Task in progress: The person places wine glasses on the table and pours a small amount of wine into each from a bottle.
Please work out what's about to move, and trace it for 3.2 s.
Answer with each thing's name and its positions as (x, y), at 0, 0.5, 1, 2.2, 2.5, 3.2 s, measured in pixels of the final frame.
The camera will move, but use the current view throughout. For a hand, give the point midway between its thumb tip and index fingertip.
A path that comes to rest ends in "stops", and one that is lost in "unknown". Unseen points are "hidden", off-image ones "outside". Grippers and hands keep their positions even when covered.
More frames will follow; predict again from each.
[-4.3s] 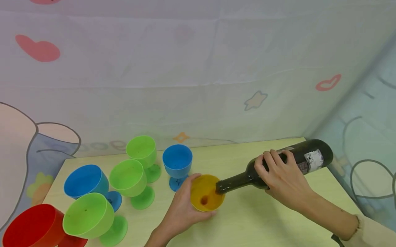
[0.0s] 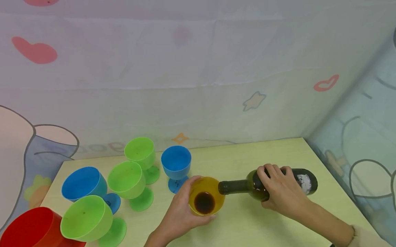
yellow plastic goblet: (206, 197) (206, 195) (202, 195) (215, 179) (221, 173) (229, 157)
dark green wine bottle: (272, 185) (268, 186) (270, 177) (287, 173) stops
left hand: (206, 190) (207, 188) (202, 186) (213, 168) (218, 161) (227, 146)
right hand: (256, 182) (255, 183) (261, 172) (280, 164) stops

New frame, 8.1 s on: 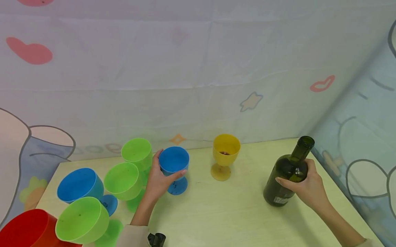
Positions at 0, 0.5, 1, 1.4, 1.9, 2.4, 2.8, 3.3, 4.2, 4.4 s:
blue plastic goblet: (175, 168) (176, 169) (181, 173) (187, 182) (192, 188) (195, 191) (197, 193) (201, 196) stops
dark green wine bottle: (288, 175) (287, 175) (282, 176) (274, 178) (267, 180) (260, 184) (263, 188) (266, 187) (272, 178) (272, 177)
right hand: (282, 166) (280, 167) (275, 167) (266, 173) (258, 174) (252, 180) (251, 185) (250, 185) (254, 180) (253, 179)

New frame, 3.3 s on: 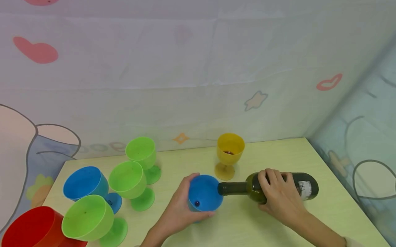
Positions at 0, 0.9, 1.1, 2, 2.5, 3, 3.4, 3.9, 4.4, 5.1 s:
dark green wine bottle: (271, 187) (276, 178) (277, 177) (280, 174) (280, 174) (281, 172) stops
right hand: (255, 185) (258, 180) (257, 179) (259, 176) stops

